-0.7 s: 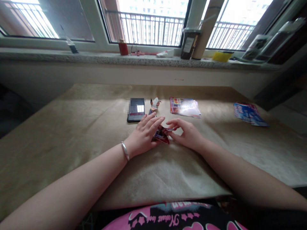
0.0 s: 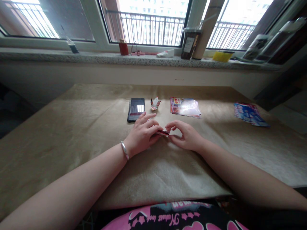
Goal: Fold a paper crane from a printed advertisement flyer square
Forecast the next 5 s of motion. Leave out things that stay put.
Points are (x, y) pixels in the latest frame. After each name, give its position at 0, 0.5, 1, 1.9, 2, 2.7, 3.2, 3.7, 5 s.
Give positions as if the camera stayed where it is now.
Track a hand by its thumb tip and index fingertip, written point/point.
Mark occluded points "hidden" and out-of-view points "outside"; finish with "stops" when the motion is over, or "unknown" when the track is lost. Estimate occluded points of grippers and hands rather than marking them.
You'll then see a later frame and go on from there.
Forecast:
printed flyer square: (162, 133) (162, 132) (162, 128) (164, 123) (164, 124) (165, 125) (165, 126) (165, 126) (163, 128)
left hand: (160, 134)/(162, 132) (160, 132)/(161, 132) (161, 133)/(163, 129) (159, 130)/(160, 130) (159, 129)/(160, 130) (158, 129)/(156, 130) (158, 128)/(155, 130) (157, 130)/(155, 132) (162, 135)/(160, 137)
right hand: (171, 137)/(166, 130) (168, 133)/(167, 132) (170, 131)/(167, 131) (170, 130)/(168, 130) (171, 129)/(168, 130) (172, 127)/(170, 125) (173, 127)/(170, 127) (173, 128)/(171, 130) (167, 135)/(164, 136)

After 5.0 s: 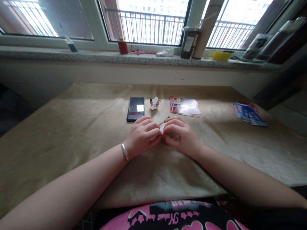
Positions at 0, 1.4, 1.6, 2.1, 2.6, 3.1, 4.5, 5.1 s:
printed flyer square: (163, 127) (164, 127) (164, 127) (164, 124) (165, 120) (164, 119) (161, 125) (159, 126)
left hand: (161, 134)/(160, 136) (159, 133)/(158, 136) (159, 133)/(157, 135) (158, 130)/(157, 130) (154, 123)/(156, 120) (151, 121)/(153, 119) (152, 123)/(155, 122) (149, 122)/(149, 124)
right hand: (167, 135)/(164, 136) (171, 130)/(170, 132) (172, 130)/(170, 132) (173, 128)/(172, 130) (175, 126)/(175, 128) (174, 127)/(172, 129) (169, 133)/(168, 135) (171, 136)/(169, 138)

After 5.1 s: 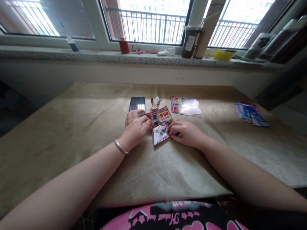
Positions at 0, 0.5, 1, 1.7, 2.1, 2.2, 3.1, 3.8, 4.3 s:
left hand: (150, 120)/(149, 123) (150, 126)/(150, 127) (156, 138)/(163, 138) (157, 141)/(168, 138) (157, 142)/(168, 138) (158, 142)/(168, 139) stops
right hand: (172, 135)/(170, 137) (175, 133)/(171, 135) (175, 132)/(172, 133) (170, 130)/(168, 133) (171, 131)/(169, 132) (172, 131)/(169, 132) (171, 130)/(168, 131) (172, 127)/(171, 127) (172, 124)/(172, 126)

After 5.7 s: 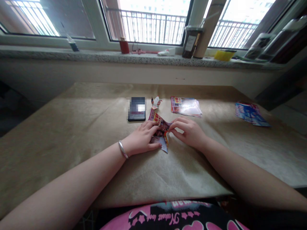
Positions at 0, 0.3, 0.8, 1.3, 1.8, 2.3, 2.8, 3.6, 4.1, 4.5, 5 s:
printed flyer square: (161, 129) (161, 129) (162, 130) (162, 132) (162, 131) (163, 132) (163, 128) (160, 122) (161, 120) (164, 119) (165, 119)
left hand: (161, 146)/(161, 131) (161, 145)/(160, 127) (161, 150)/(163, 125) (161, 144)/(166, 119) (160, 136)/(164, 116) (161, 139)/(167, 121) (159, 132)/(164, 123) (159, 127)/(161, 127) (161, 129)/(163, 128) stops
right hand: (172, 130)/(170, 131) (173, 130)/(170, 132) (173, 131)/(171, 131) (172, 134)/(168, 124) (171, 133)/(169, 126) (170, 134)/(168, 130) stops

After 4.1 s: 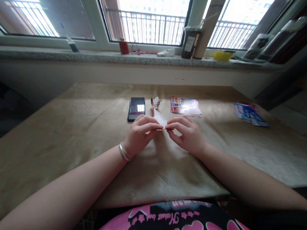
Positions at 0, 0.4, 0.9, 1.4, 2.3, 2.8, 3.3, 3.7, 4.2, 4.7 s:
right hand: (169, 131)/(165, 130) (171, 130)/(167, 129) (171, 129)/(167, 130) (170, 130)/(167, 129) (172, 129)/(171, 130) (173, 126)/(172, 127) (174, 126)/(173, 125) (171, 130)/(169, 133) (168, 133)/(167, 135) (167, 134)/(166, 136)

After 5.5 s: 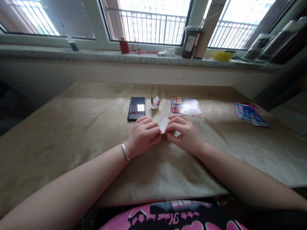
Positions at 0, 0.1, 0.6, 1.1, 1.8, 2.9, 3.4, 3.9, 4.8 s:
printed flyer square: (163, 125) (163, 125) (164, 125) (164, 125) (164, 126) (166, 118) (163, 120) (163, 122) (165, 124)
left hand: (161, 133)/(159, 136) (161, 133)/(159, 136) (161, 132)/(158, 136) (159, 132)/(157, 135) (159, 131)/(157, 133) (151, 121)/(154, 118) (150, 121)/(153, 120) (152, 123)/(156, 119) (154, 124)/(158, 121)
right hand: (168, 133)/(166, 135) (169, 132)/(166, 134) (170, 132)/(168, 133) (170, 130)/(170, 132) (172, 129)/(171, 131) (176, 125)/(175, 126) (174, 126)/(172, 127) (174, 125)/(171, 122) (171, 131)/(169, 128)

